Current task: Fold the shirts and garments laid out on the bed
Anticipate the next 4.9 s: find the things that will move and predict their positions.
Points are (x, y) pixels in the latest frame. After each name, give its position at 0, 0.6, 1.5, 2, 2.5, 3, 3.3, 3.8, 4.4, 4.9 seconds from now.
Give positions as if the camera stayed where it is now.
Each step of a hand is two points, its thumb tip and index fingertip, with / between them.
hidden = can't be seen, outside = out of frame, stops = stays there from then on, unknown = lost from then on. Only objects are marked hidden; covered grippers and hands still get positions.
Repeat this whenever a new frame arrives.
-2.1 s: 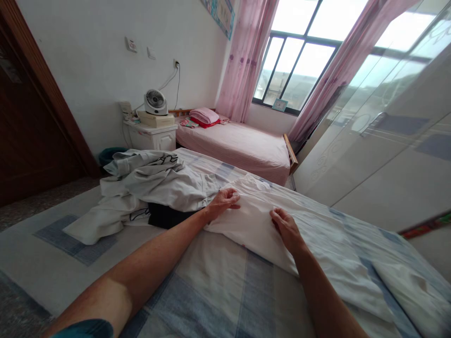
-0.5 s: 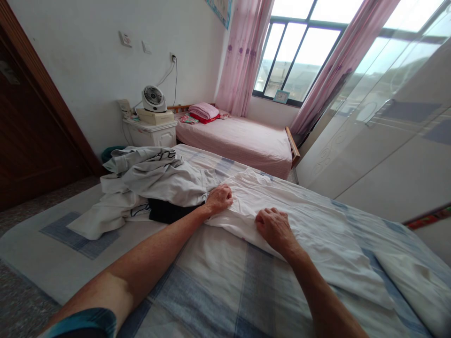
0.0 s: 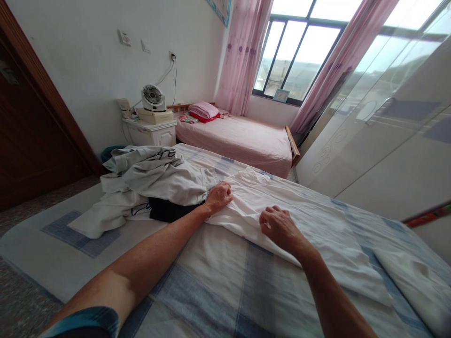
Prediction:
white T-shirt with pink lettering and colorful print: (285, 223) (287, 224) (290, 224) (293, 226) (278, 227) (286, 226) (288, 235) (285, 236) stops
left hand: (230, 195)/(231, 197) (243, 205)/(249, 204) (250, 220)/(248, 202) (263, 200)/(262, 193) (240, 175)/(240, 173) (256, 169)/(250, 169) (239, 193)/(237, 191) (240, 187)/(239, 189) (236, 190)/(236, 191) (234, 184)/(232, 186)
right hand: (264, 224)/(262, 228) (272, 217)/(270, 218) (252, 224)/(257, 210) (264, 212)/(263, 197) (335, 212)/(332, 207) (352, 214)/(348, 212) (368, 255)/(362, 252) (379, 255)/(361, 242) (356, 242)/(341, 232) (365, 238)/(360, 239)

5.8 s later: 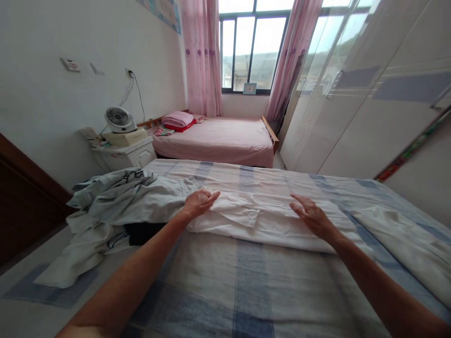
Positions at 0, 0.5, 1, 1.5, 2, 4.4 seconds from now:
white T-shirt with pink lettering and colorful print: (271, 222) (272, 221) (274, 220) (274, 220) (276, 220) (281, 223)
left hand: (218, 192)/(211, 206) (216, 198)/(211, 202) (214, 191)/(215, 192) (214, 197)/(222, 190) (232, 211)/(233, 199) (221, 202)/(222, 196)
right hand: (293, 204)/(289, 198) (254, 206)/(249, 201) (253, 208)/(247, 203) (253, 211)/(248, 201) (241, 219)/(241, 204) (288, 225)/(289, 207)

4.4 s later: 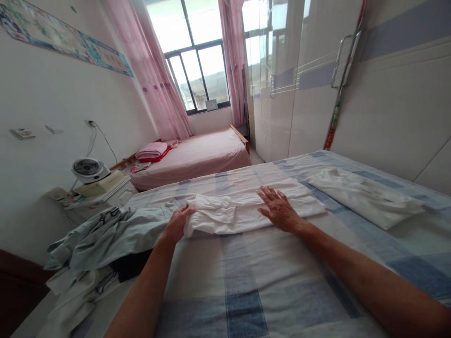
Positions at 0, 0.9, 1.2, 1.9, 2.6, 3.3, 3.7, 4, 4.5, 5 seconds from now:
white T-shirt with pink lettering and colorful print: (252, 208) (284, 201) (280, 200) (274, 202) (280, 183) (227, 216) (230, 217) (227, 214) (216, 221) (213, 225)
left hand: (198, 210)/(199, 205) (265, 195)/(262, 186) (270, 206)/(270, 195) (251, 198)/(245, 192) (258, 173)/(253, 164) (213, 244)/(218, 235) (221, 228)/(224, 216) (226, 234)/(227, 218) (221, 228)/(223, 213) (229, 250)/(234, 229)
right hand: (260, 208)/(258, 194) (293, 185)/(288, 181) (294, 192)/(292, 174) (283, 199)/(279, 192) (302, 179)/(299, 173) (278, 192)/(275, 193) (248, 194)/(250, 193) (248, 188)/(249, 176) (235, 208)/(234, 193) (242, 226)/(243, 218)

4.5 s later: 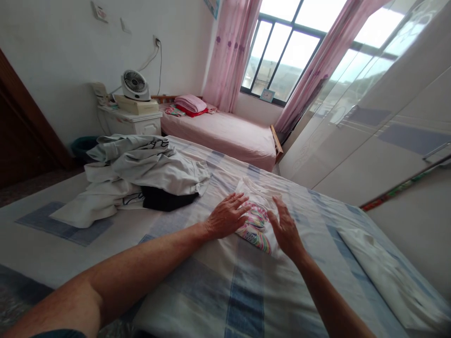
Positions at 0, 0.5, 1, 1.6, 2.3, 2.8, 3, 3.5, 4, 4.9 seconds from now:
white T-shirt with pink lettering and colorful print: (256, 215) (256, 217) (259, 209) (342, 228) (375, 257) (390, 271) (369, 243) stops
pale gray-green shirt with black lettering: (154, 167) (154, 167) (154, 167) (154, 167) (154, 167) (154, 167) (154, 167) (154, 167) (154, 167) (170, 170)
left hand: (248, 220)/(253, 208) (245, 243)/(260, 229) (249, 220)/(254, 213) (241, 215)/(242, 207) (239, 217)/(239, 211) (238, 218)/(238, 210) (238, 218)/(238, 210) (238, 218)/(241, 212) (240, 218)/(243, 211) (154, 148)/(154, 143)
right hand: (270, 212)/(272, 197) (274, 234)/(270, 225) (256, 228)/(253, 224) (366, 222)/(367, 218) unknown

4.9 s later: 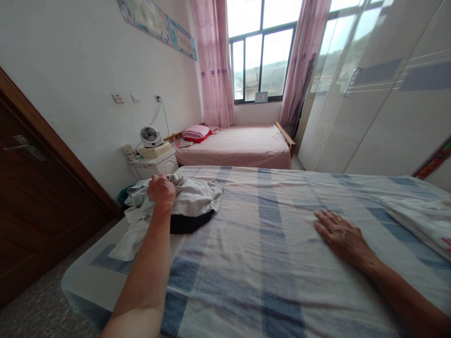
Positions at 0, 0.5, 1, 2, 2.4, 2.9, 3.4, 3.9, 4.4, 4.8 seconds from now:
pale gray-green shirt with black lettering: (187, 195) (207, 180) (266, 224) (266, 224) (266, 224) (266, 224) (266, 224) (265, 206) (265, 254) (265, 254)
left hand: (168, 181)/(167, 178) (242, 183)/(244, 178) (230, 191)/(231, 187) (239, 180)/(237, 175) (241, 183)/(239, 178) (242, 183)/(238, 177) (246, 188)/(245, 185) (232, 173)/(232, 172) (215, 248)/(219, 236) (211, 262)/(216, 245)
right hand: (318, 225)/(316, 214) (318, 225)/(315, 214) (336, 212)/(331, 203) (329, 172)/(333, 172) (318, 175)/(324, 173) (326, 180)/(332, 177) (308, 216)/(306, 203) (331, 191)/(327, 196) (380, 233)/(368, 230) (329, 259)/(323, 238)

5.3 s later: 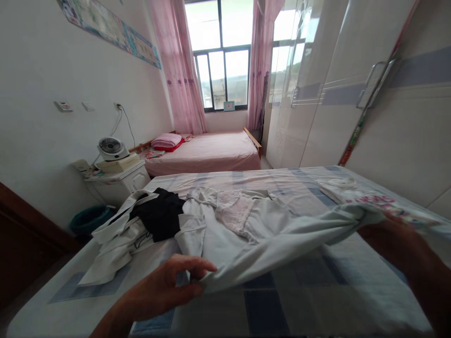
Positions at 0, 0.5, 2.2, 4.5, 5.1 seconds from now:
pale gray-green shirt with black lettering: (254, 239) (252, 249) (251, 216) (255, 228) (249, 221)
left hand: (200, 285)/(210, 269) (188, 201)/(189, 198) (202, 173)/(202, 169) (194, 191)/(195, 193) (199, 189)/(201, 183)
right hand: (362, 213)/(347, 212) (303, 214)/(298, 217) (291, 171)/(293, 169) (311, 190)/(309, 193) (281, 178)/(278, 174)

